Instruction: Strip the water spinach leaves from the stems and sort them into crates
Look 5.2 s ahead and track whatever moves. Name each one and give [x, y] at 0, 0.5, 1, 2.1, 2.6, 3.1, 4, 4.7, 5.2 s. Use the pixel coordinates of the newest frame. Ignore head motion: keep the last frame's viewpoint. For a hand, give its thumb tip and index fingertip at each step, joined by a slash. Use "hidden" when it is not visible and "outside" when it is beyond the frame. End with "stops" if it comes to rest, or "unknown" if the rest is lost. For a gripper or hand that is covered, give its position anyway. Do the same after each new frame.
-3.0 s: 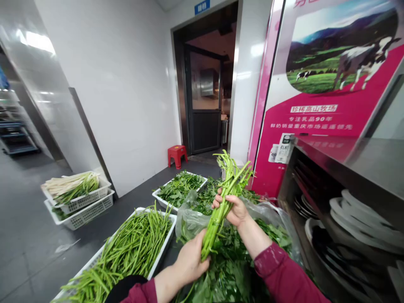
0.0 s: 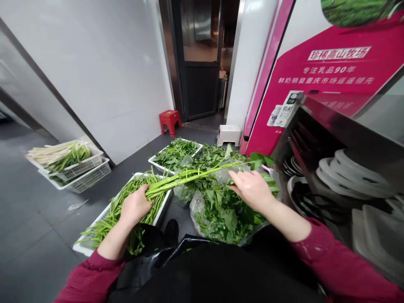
bunch of water spinach stems: [170, 181] [170, 185] [170, 190] [162, 185] [168, 183] [164, 191] [161, 190] stops
handful of water spinach leaves: hidden hidden [264, 168] [251, 183] [236, 197] hidden hidden [226, 198] [239, 194]
left hand: [152, 198]/[149, 187] [150, 200]/[149, 188] [153, 202]/[157, 192] [150, 199]/[152, 193] [150, 201]/[151, 194] [148, 205]/[153, 197] [151, 206]/[153, 203] [158, 206]/[157, 199] [156, 206]/[156, 201]
right hand: [234, 183]/[231, 175] [229, 188]/[225, 185] [265, 163]/[260, 163] [238, 176]/[239, 176] [227, 192]/[224, 191] unknown

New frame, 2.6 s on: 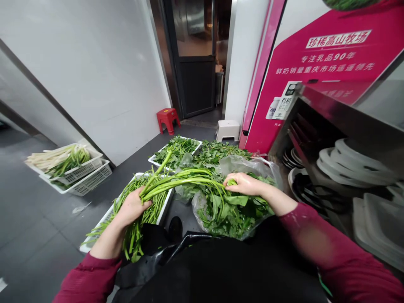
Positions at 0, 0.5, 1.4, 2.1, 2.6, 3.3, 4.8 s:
bunch of water spinach stems: [167, 183] [164, 190] [161, 189] [165, 188] [163, 187] [167, 193] [107, 191]
handful of water spinach leaves: [237, 192] hidden hidden [227, 194] [239, 189] [221, 203] [165, 137]
left hand: [150, 201]/[151, 194] [149, 205]/[154, 197] [153, 206]/[154, 202] [159, 206]/[158, 199] [157, 205]/[157, 201] [163, 208]/[165, 201] [119, 198]/[115, 202]

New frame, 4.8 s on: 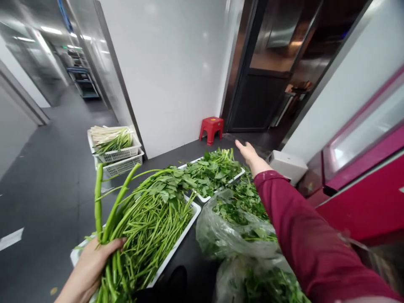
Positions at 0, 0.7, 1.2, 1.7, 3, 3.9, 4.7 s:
bunch of water spinach stems: [117, 221] outside outside outside outside outside outside
left hand: [125, 243]/[117, 247] outside/[147, 284] outside outside outside outside outside

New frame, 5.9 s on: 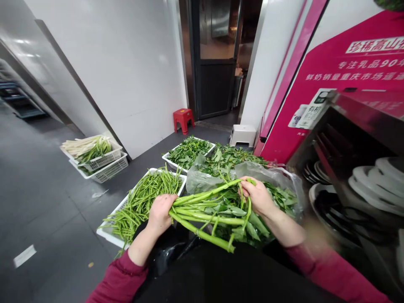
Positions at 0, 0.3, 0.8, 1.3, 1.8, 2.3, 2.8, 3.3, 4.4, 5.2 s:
bunch of water spinach stems: [194, 209] [183, 202] [192, 206] [194, 205] [197, 207] [137, 187] [130, 191] [156, 183] [188, 194] [197, 210]
handful of water spinach leaves: [249, 206] [271, 200] [230, 212] [236, 216] [261, 227] [231, 195] [185, 141] hidden hidden hidden
left hand: [177, 206]/[180, 200] [166, 202]/[169, 196] [173, 201]/[175, 195] [177, 198]/[180, 192] [175, 202]/[179, 195] [124, 207]/[121, 200] [127, 202]/[124, 200] [142, 193]/[141, 185] [190, 207]/[189, 200] [204, 214]/[201, 218]
right hand: [240, 182]/[239, 186] [269, 177]/[267, 178] [216, 203]/[218, 200] [220, 201]/[219, 199] [240, 214]/[240, 217] [233, 168]/[235, 169] [193, 130]/[195, 133] [213, 164]/[211, 164] [240, 203]/[237, 203] [250, 196]/[251, 202]

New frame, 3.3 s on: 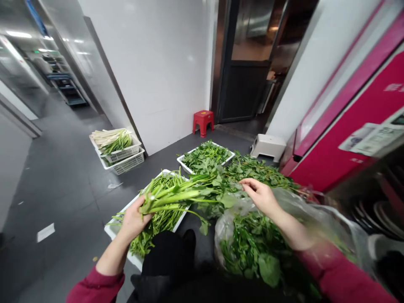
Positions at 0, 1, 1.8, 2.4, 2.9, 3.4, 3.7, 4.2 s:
bunch of water spinach stems: [169, 197] [208, 230] [218, 251] [217, 245] [216, 244] [207, 233] [209, 237] [205, 231]
left hand: [152, 209]/[153, 197] [210, 249]/[207, 235] [228, 263]/[223, 268] [232, 267]/[225, 267] [230, 264]/[224, 266] [218, 248]/[214, 251] [226, 254]/[219, 258] [219, 241]/[212, 244]
right hand: [242, 186]/[238, 185] [285, 265]/[278, 262] [293, 247]/[294, 257] [305, 249]/[308, 255] [257, 250]/[248, 239] [243, 254]/[240, 249] [242, 243]/[233, 233] [241, 264]/[242, 268]

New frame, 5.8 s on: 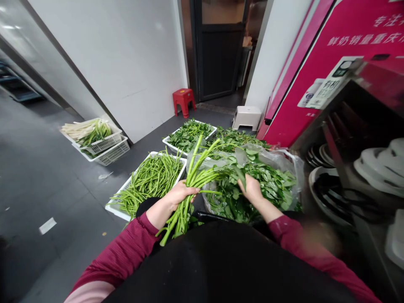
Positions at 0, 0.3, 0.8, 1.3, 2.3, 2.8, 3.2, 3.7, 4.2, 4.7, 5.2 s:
bunch of water spinach stems: [191, 183] [192, 184] [191, 182] [191, 184] [191, 190] [193, 189] [194, 188] [187, 191] [187, 187] stops
handful of water spinach leaves: hidden hidden hidden hidden [234, 196] [234, 194] [243, 192] [269, 191] [249, 192] [246, 194] [255, 198]
left hand: [201, 191]/[197, 192] [202, 190]/[198, 192] [201, 190]/[196, 196] [196, 187]/[192, 197] [201, 190]/[196, 198] [205, 192]/[199, 197] [204, 194]/[199, 197] [194, 191]/[189, 199] [190, 192]/[186, 201] [192, 190]/[188, 198] [193, 189]/[187, 197]
right hand: [240, 180]/[239, 184] [210, 192]/[210, 194] [207, 189]/[209, 195] [229, 173]/[227, 169] [225, 178]/[222, 179] [219, 187]/[220, 187] [228, 180]/[227, 184] [251, 174]/[250, 174] [232, 177]/[227, 173] [230, 178]/[227, 173] [237, 184]/[235, 185]

